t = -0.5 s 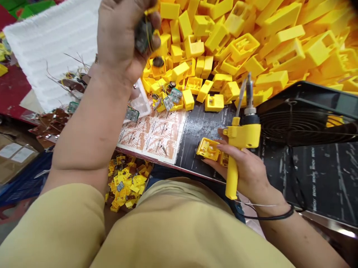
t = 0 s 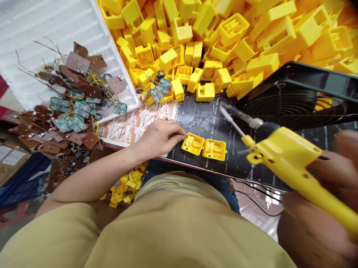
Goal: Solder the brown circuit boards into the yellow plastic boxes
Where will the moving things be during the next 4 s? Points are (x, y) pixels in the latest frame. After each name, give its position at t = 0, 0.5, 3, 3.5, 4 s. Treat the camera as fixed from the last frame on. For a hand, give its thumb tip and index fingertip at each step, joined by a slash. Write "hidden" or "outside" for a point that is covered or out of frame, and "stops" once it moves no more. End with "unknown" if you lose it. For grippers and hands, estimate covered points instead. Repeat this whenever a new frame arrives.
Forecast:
yellow soldering gun: hidden hidden (256, 182) (267, 178) (277, 161)
brown circuit board with wired green module: (157, 102) (175, 140) (178, 150) (178, 151) hidden
left hand: (183, 135)/(184, 138) (180, 142)/(180, 145) (184, 135)/(184, 137) (184, 135)/(184, 139) (191, 144)/(198, 132)

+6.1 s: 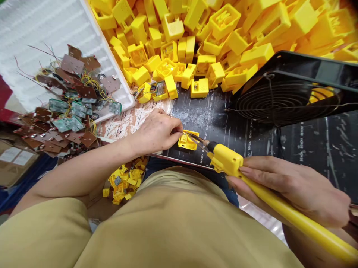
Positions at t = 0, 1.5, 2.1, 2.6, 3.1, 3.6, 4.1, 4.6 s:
yellow soldering gun: (243, 175) (247, 181) (241, 180) (263, 168) (213, 128) (243, 123) (218, 114) (219, 102)
yellow plastic box: (171, 87) (171, 87) (171, 87) (171, 87) (169, 92) (187, 121) (190, 130) (190, 130)
brown circuit board with wired green module: (159, 89) (159, 89) (159, 89) (159, 89) (159, 89) (159, 89) (158, 86) (149, 29)
left hand: (179, 132)/(178, 134) (177, 138)/(175, 143) (178, 137)/(176, 141) (177, 137)/(175, 142) (177, 108)/(181, 95) (179, 117)/(181, 107) (171, 91)/(169, 86) (142, 15)/(142, 29)
right hand: (231, 175)/(234, 176) (248, 187)/(246, 185) (237, 185)/(243, 187) (251, 177)/(262, 169) (190, 152)/(192, 138) (206, 148)/(214, 133) (194, 139)/(197, 121) (190, 134)/(195, 114)

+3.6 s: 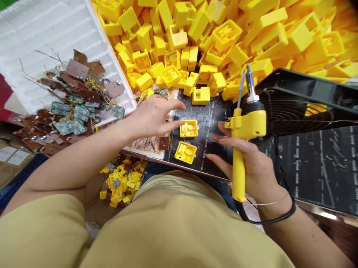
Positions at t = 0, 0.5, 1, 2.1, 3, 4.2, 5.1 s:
yellow soldering gun: (244, 134) (220, 124) (222, 114) (233, 140) (237, 142) (268, 179) (269, 176)
yellow plastic box: (189, 129) (192, 138) stops
brown circuit board with wired green module: (163, 93) (161, 93) (158, 43) (192, 142) (193, 147) hidden hidden
left hand: (182, 124)/(184, 114) (174, 99)/(172, 93) (153, 31)/(151, 44) (182, 142)/(190, 126) (197, 138)/(188, 132) (181, 138)/(181, 139) (182, 138)/(181, 138)
right hand: (208, 156)/(216, 143) (196, 146)/(199, 130) (192, 142)/(198, 124) (194, 147)/(220, 136) (196, 149)/(220, 139) (258, 189)/(280, 164) (260, 182)/(265, 177)

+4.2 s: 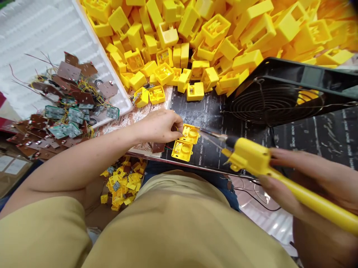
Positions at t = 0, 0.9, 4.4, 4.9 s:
yellow plastic box: (157, 95) (157, 95) (156, 95) (204, 129)
left hand: (177, 135)/(178, 135) (178, 134)/(178, 134) (153, 122)/(153, 118) (199, 131)/(189, 130)
right hand: (255, 179)/(275, 151) (257, 172)/(262, 166) unknown

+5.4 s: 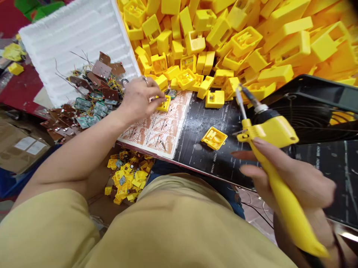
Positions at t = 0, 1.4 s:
left hand: (164, 99)/(162, 101) (193, 144)/(193, 146)

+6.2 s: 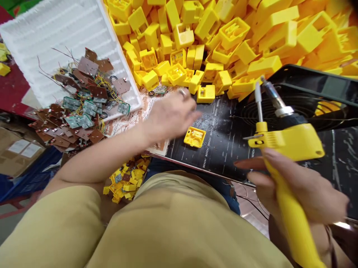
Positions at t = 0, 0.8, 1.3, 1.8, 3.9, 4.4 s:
yellow soldering gun: hidden (220, 132) (235, 154) (258, 187) (267, 171) hidden
brown circuit board with wired green module: (160, 90) hidden hidden hidden (176, 142) hidden
left hand: (199, 114)/(187, 111) (177, 132)/(178, 134) (179, 138)/(180, 142) (181, 141)/(181, 143) (184, 130)/(175, 138) (184, 133)/(185, 135)

